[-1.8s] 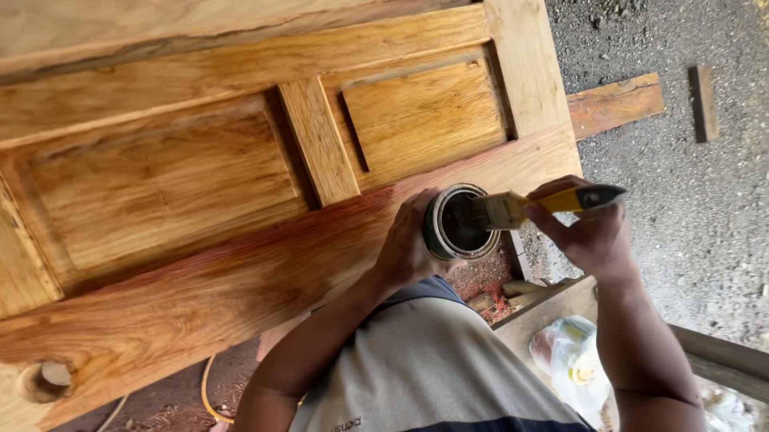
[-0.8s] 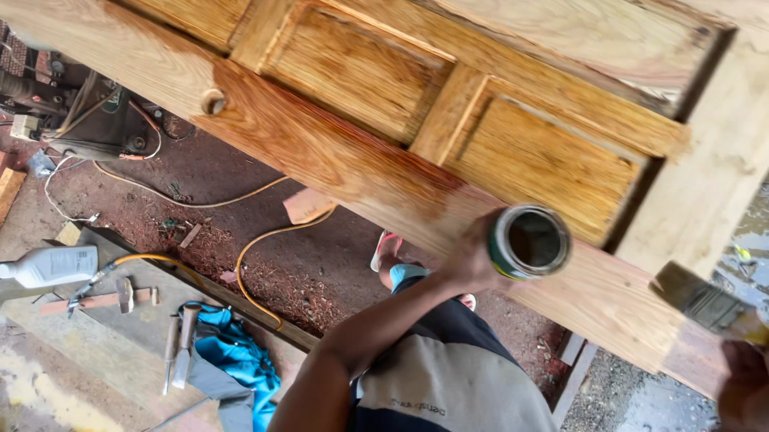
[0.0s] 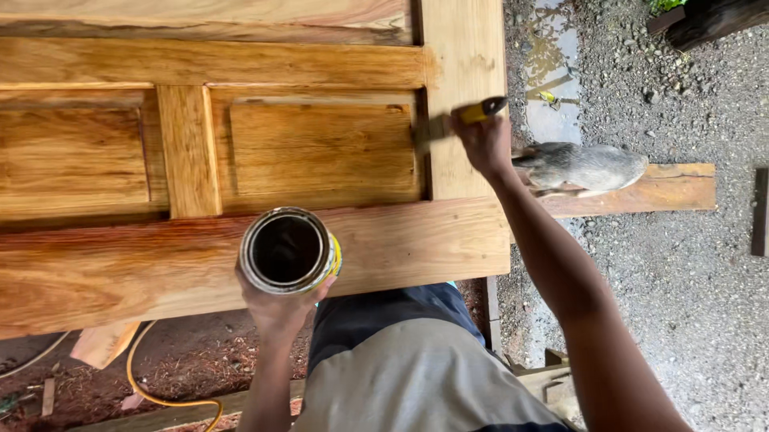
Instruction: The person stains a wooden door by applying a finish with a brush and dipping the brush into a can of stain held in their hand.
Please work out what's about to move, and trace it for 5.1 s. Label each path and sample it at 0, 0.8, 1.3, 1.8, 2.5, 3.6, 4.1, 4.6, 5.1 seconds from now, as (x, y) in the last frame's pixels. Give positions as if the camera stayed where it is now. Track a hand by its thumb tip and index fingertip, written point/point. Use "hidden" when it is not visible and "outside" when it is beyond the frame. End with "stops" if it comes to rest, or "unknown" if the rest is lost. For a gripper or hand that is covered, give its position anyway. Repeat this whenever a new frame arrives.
green and yellow can of stain: (290, 252) (343, 294) (348, 305) (361, 291) (359, 281) (343, 283) (351, 278) (372, 265) (449, 232)
yellow-handled paintbrush: (459, 119) (470, 122) (471, 173) (463, 90) (410, 92) (407, 103) (416, 128) (441, 93) (539, 167)
left hand: (333, 278)/(246, 250) (381, 307)/(299, 297) (386, 317)/(307, 319) (399, 309)/(321, 302) (399, 301)/(317, 293) (387, 303)/(309, 287) (386, 301)/(317, 280) (408, 292)/(333, 262) (467, 262)/(416, 214)
right hand: (454, 118)/(461, 113) (466, 130)/(462, 128) (472, 165)/(466, 171) (460, 93)/(455, 94) (406, 100)/(417, 91) (401, 131)/(417, 115) (410, 145)/(434, 142) (429, 98)/(439, 102) (531, 177)/(522, 160)

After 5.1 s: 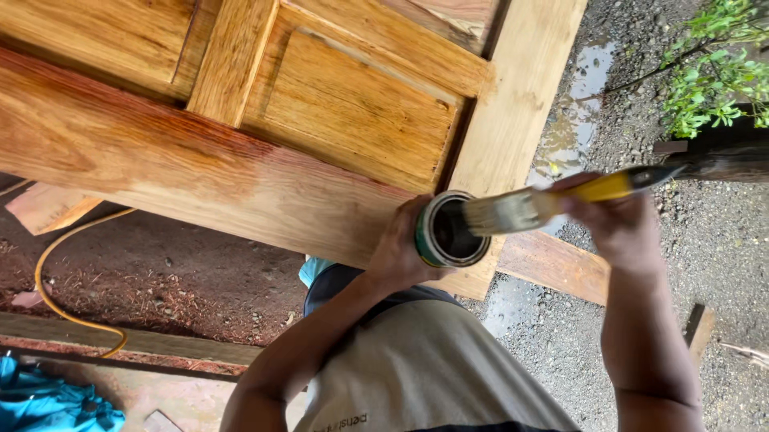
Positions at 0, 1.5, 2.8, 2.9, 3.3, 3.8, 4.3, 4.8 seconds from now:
green and yellow can of stain: (453, 229) (372, 231) (375, 239) (379, 239) (377, 242) (381, 240) (397, 238) (389, 244)
yellow-handled paintbrush: (565, 198) (518, 150) (506, 184) (501, 177) (497, 177) (528, 175) (526, 195) (537, 140)
left hand: (456, 265)/(430, 199) (399, 265)/(339, 219) (403, 267)/(342, 227) (404, 265)/(343, 225) (404, 272)/(343, 229) (406, 268)/(349, 225) (425, 272)/(365, 226) (419, 277)/(356, 228)
right hand: (554, 204)/(552, 185) (518, 153)/(519, 142) (500, 191)/(496, 183) (502, 183)/(498, 176) (500, 174)/(498, 162) (526, 171)/(525, 167) (531, 192)/(529, 187) (537, 135)/(535, 131)

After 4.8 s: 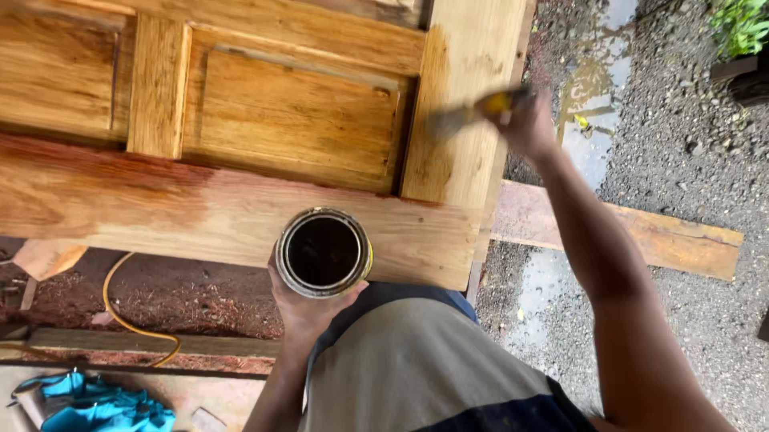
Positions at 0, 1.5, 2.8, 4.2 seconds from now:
green and yellow can of stain: (323, 252) (446, 278) (364, 335) (391, 320)
yellow-handled paintbrush: (481, 110) (509, 274) (502, 161) (578, 39)
left hand: (362, 281)/(284, 242) (460, 305)/(410, 255) (404, 353)/(330, 329) (434, 332)/(351, 327)
right hand: (481, 106)/(476, 101) (497, 275)/(501, 269) (505, 149)/(500, 147) (568, 37)/(568, 46)

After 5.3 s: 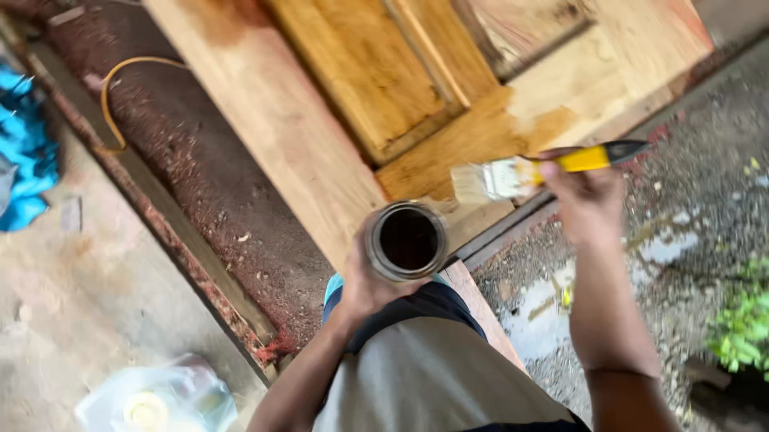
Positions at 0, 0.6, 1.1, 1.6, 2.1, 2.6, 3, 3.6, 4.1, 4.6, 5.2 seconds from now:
green and yellow can of stain: (406, 241) (405, 246) (365, 249) (272, 264) (280, 267) (283, 264) (282, 266) (292, 268) (343, 271) (334, 270) (277, 270)
yellow-handled paintbrush: (548, 167) (445, 233) (527, 219) (471, 240) (473, 238) (453, 234) (421, 229) (502, 198) (488, 207) (359, 252) (353, 162)
left hand: (432, 280)/(373, 204) (415, 292)/(375, 217) (385, 291)/(342, 215) (311, 298)/(236, 249) (322, 302)/(242, 257) (321, 301)/(244, 252) (318, 304)/(243, 256) (326, 310)/(254, 253) (358, 309)/(328, 239) (353, 309)/(304, 242) (309, 299)/(242, 251)
right hand: (531, 174)/(543, 157) (435, 241)/(440, 233) (511, 219)/(521, 210) (464, 241)/(464, 236) (465, 241)/(462, 237) (454, 243)/(447, 241) (425, 227)/(424, 226) (494, 200)/(494, 197) (489, 209)/(489, 184) (348, 257)/(352, 242) (339, 171)/(345, 152)

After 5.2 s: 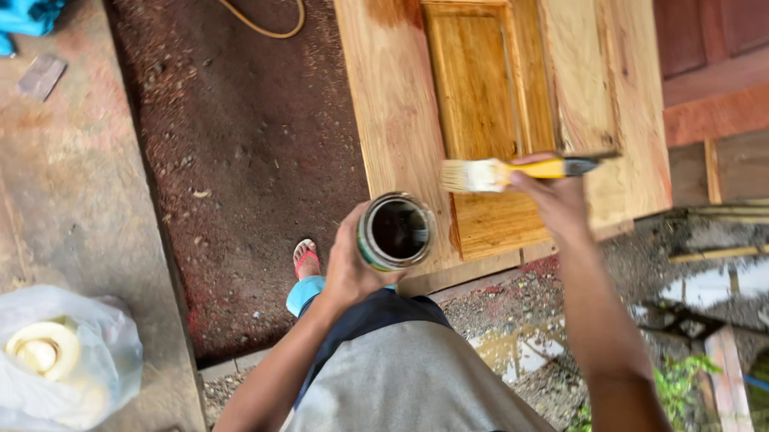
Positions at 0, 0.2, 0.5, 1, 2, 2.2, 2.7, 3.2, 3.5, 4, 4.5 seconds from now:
green and yellow can of stain: (395, 233) (364, 257) (344, 312) (328, 324) (326, 320) (326, 320) (327, 319) (329, 314) (332, 309) (347, 303) (400, 271)
yellow-handled paintbrush: (519, 172) (436, 156) (422, 169) (420, 165) (427, 249) (435, 210) (441, 269) (449, 278) (441, 229) (424, 156) (457, 241)
left hand: (414, 270)/(369, 203) (399, 287)/(331, 241) (389, 328)/(309, 320) (378, 333)/(294, 330) (376, 333)/(292, 328) (376, 339)/(295, 330) (379, 340)/(298, 329) (378, 327)/(301, 317) (381, 330)/(304, 315) (388, 326)/(310, 306) (420, 302)/(360, 260)
right hand: (505, 173)/(510, 161) (435, 166)/(434, 152) (420, 172)/(418, 169) (412, 159)/(416, 155) (426, 253)/(431, 247) (429, 239)/(436, 227) (439, 290)/(440, 281) (454, 300)/(449, 295) (442, 236)/(441, 231) (422, 176)/(423, 173) (448, 253)/(441, 237)

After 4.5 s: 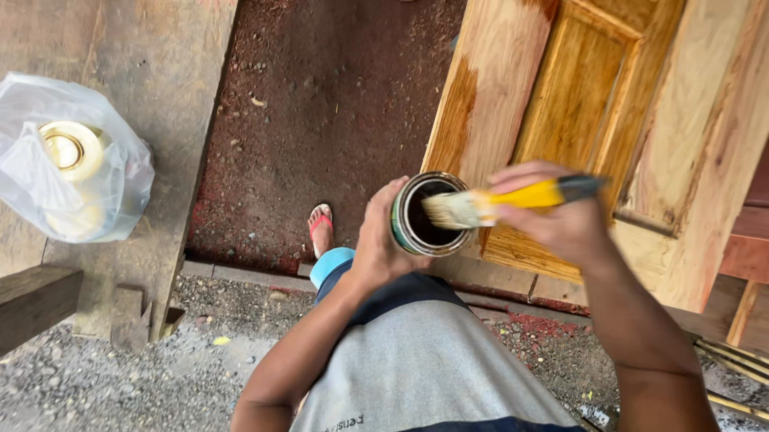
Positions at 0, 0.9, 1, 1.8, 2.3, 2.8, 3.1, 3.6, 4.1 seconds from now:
green and yellow can of stain: (431, 215) (420, 201) (403, 202) (371, 222) (350, 225) (362, 215) (366, 220) (378, 230) (382, 228)
yellow-handled paintbrush: (511, 200) (560, 144) (540, 128) (520, 62) outside (498, 125) (517, 158) (543, 172) (602, 107)
left hand: (435, 256)/(400, 184) (439, 237)/(393, 170) (426, 240)/(373, 177) (406, 257)/(332, 207) (388, 259)/(310, 215) (397, 252)/(324, 202) (400, 250)/(332, 201) (368, 244)/(363, 206) (372, 244)/(363, 204)
right hand: (495, 208)/(496, 191) (555, 149)/(560, 137) (539, 132)/(544, 119) (518, 58)/(519, 62) (534, 0)/outside (498, 117)/(501, 116) (521, 158)/(518, 160) (545, 162)/(545, 163) (597, 104)/(600, 108)

